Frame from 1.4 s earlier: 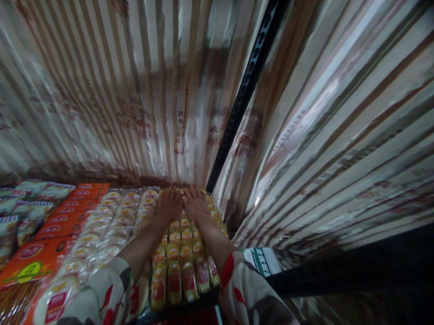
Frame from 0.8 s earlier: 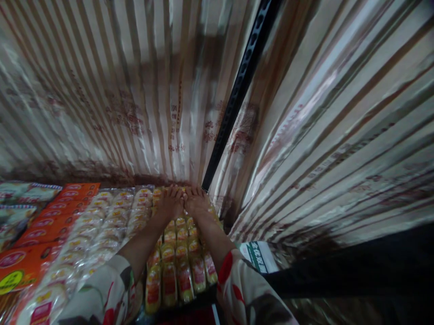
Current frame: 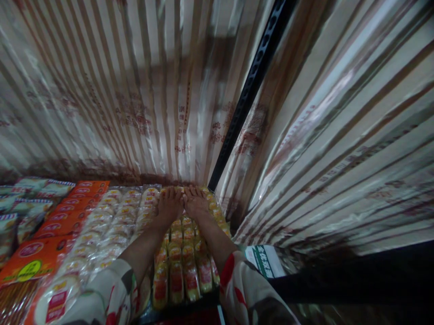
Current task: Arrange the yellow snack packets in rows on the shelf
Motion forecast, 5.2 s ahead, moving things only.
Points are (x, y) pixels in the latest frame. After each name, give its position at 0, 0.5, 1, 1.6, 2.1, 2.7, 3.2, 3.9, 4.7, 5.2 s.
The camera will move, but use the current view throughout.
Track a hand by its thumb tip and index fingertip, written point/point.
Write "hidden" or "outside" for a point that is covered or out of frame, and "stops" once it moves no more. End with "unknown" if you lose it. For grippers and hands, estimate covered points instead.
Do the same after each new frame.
left hand: (182, 199)/(180, 190) (185, 202)/(183, 192) (187, 210)/(186, 199) (198, 227)/(197, 214) (192, 227)/(190, 213) (184, 232)/(183, 216) (181, 238)/(181, 223) (199, 237)/(198, 221) (218, 262)/(216, 239) (213, 264)/(211, 240)
right hand: (184, 195)/(185, 188) (188, 196)/(190, 188) (192, 203)/(193, 193) (206, 214)/(208, 205) (198, 215)/(200, 205) (189, 222)/(190, 209) (185, 227)/(187, 214) (205, 224)/(206, 212) (228, 237)/(224, 223) (230, 241)/(228, 225)

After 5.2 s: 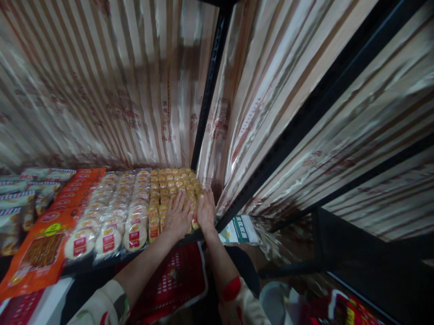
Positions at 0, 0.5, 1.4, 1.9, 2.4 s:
left hand: (192, 212)/(192, 199) (176, 226)/(175, 210) (167, 242)/(168, 224) (170, 244)/(172, 226) (168, 243)/(172, 226)
right hand: (204, 197)/(204, 190) (190, 211)/(193, 200) (193, 234)/(198, 218) stops

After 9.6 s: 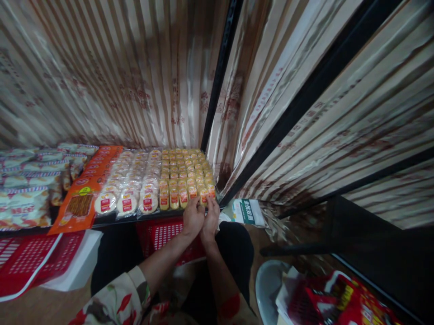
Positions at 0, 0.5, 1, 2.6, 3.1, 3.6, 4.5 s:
left hand: (200, 206)/(202, 197) (201, 208)/(206, 198) (202, 208)/(207, 198) (202, 213)/(209, 200) (202, 220)/(206, 207) (184, 214)/(187, 199) (180, 214)/(181, 199)
right hand: (206, 208)/(207, 196) (206, 210)/(204, 198) (205, 206)/(209, 195) (214, 215)/(219, 192) unknown

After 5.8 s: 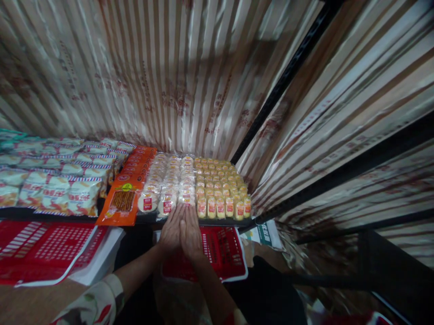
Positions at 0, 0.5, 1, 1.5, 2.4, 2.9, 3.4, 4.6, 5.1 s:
left hand: (185, 225)/(189, 210) (186, 227)/(190, 210) (161, 228)/(166, 212) (162, 225)/(167, 210) (166, 222)/(172, 208) (158, 217)/(159, 200) (159, 213)/(153, 195) (137, 212)/(135, 193) (88, 202)/(87, 185)
right hand: (183, 222)/(187, 207) (182, 222)/(187, 207) (162, 225)/(168, 208) (165, 224)/(170, 207) (177, 215)/(181, 202) (174, 208)/(179, 195) (172, 206)/(176, 193) (155, 205)/(160, 189) (84, 200)/(96, 186)

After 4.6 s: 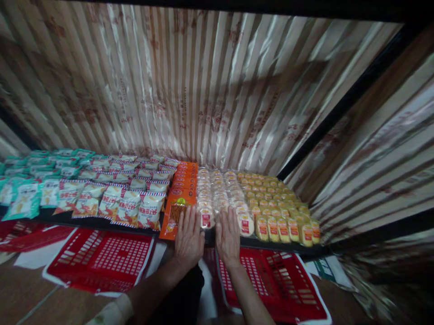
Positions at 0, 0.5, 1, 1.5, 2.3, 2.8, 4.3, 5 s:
left hand: (201, 232)/(201, 212) (155, 219)/(158, 202) (151, 218)/(152, 201) (133, 221)/(133, 204) (117, 232)/(119, 216) (72, 239)/(78, 219) (29, 205)/(31, 193) (31, 200)/(43, 187)
right hand: (219, 225)/(224, 210) (155, 217)/(161, 202) (153, 216)/(162, 203) (140, 218)/(153, 204) (99, 241)/(122, 223) (59, 257)/(96, 235) (30, 198)/(42, 188) (50, 184)/(55, 176)

